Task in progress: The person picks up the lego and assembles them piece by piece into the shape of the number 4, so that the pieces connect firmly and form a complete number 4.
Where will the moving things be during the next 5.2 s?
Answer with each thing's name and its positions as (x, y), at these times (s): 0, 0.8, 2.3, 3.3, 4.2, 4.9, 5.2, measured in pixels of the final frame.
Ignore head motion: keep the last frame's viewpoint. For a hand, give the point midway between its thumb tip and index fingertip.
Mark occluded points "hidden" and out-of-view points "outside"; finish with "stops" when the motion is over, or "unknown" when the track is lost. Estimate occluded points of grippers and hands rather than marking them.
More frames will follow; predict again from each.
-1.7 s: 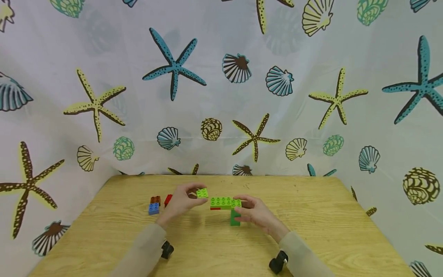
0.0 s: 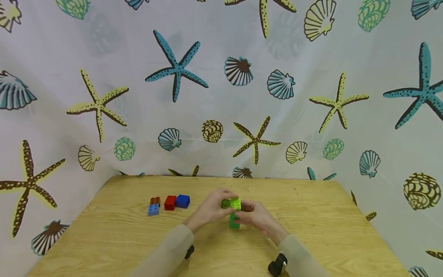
dark blue lego brick: (183, 202) (183, 202) (183, 202) (183, 202) (184, 201) (186, 194) (189, 188)
left hand: (225, 198) (225, 197) (218, 190) (190, 185) (179, 192) (182, 187) (184, 181)

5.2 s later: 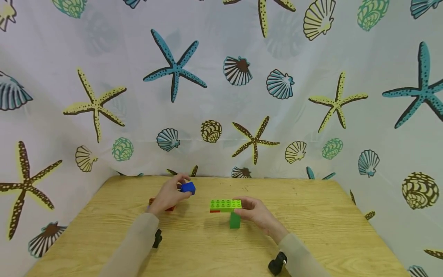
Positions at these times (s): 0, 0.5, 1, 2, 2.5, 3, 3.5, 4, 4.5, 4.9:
dark blue lego brick: (188, 189) (197, 187) (205, 186) (226, 189) (233, 195) (236, 199) stops
left hand: (183, 182) (189, 180) (198, 178) (216, 181) (223, 186) (226, 190) stops
right hand: (221, 198) (221, 198) (222, 197) (222, 197) (221, 196) (221, 197) (221, 198) (222, 197) (226, 193) (226, 189)

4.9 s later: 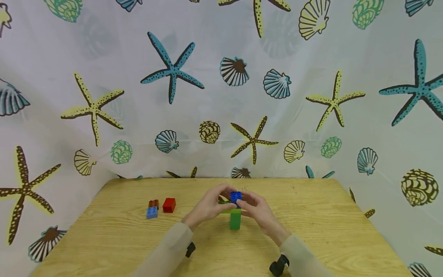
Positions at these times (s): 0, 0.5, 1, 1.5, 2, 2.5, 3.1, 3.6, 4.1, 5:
red lego brick: (169, 205) (169, 205) (169, 205) (169, 205) (169, 205) (169, 206) (174, 204) (177, 201) (183, 195) (200, 193)
left hand: (225, 192) (221, 190) (203, 186) (183, 183) (171, 188) (167, 191) (171, 197) (174, 192) (180, 186) (194, 186)

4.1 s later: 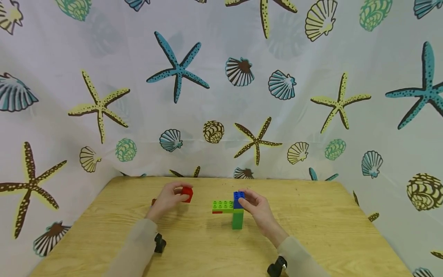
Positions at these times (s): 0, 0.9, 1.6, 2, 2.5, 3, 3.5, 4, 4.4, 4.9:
red lego brick: (187, 194) (203, 193) (215, 197) (216, 198) stops
left hand: (183, 185) (197, 185) (207, 189) (209, 189) (211, 191) (210, 187) (210, 187) (209, 188) (199, 192) (182, 195)

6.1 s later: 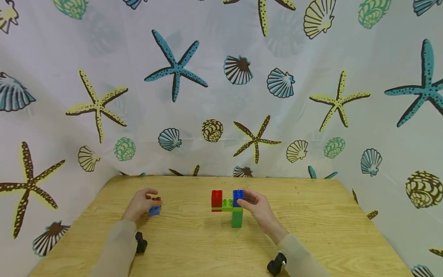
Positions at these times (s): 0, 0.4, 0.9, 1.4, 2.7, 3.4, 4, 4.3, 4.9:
brown lego brick: (156, 200) (156, 198) (158, 195) (161, 184) (195, 174) (220, 183) (237, 192) stops
left hand: (155, 191) (158, 193) (160, 191) (161, 178) (192, 170) (212, 177) (226, 185) stops

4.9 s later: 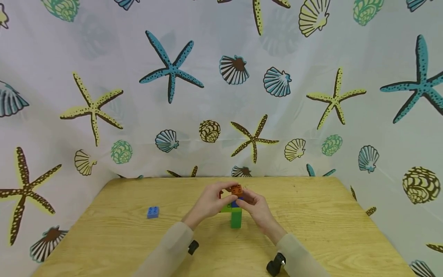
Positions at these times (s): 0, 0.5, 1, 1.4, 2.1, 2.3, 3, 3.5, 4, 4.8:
left hand: (226, 185) (227, 186) (227, 186) (226, 185) (207, 177) (201, 178) (185, 179) (176, 185) (161, 192) (154, 203)

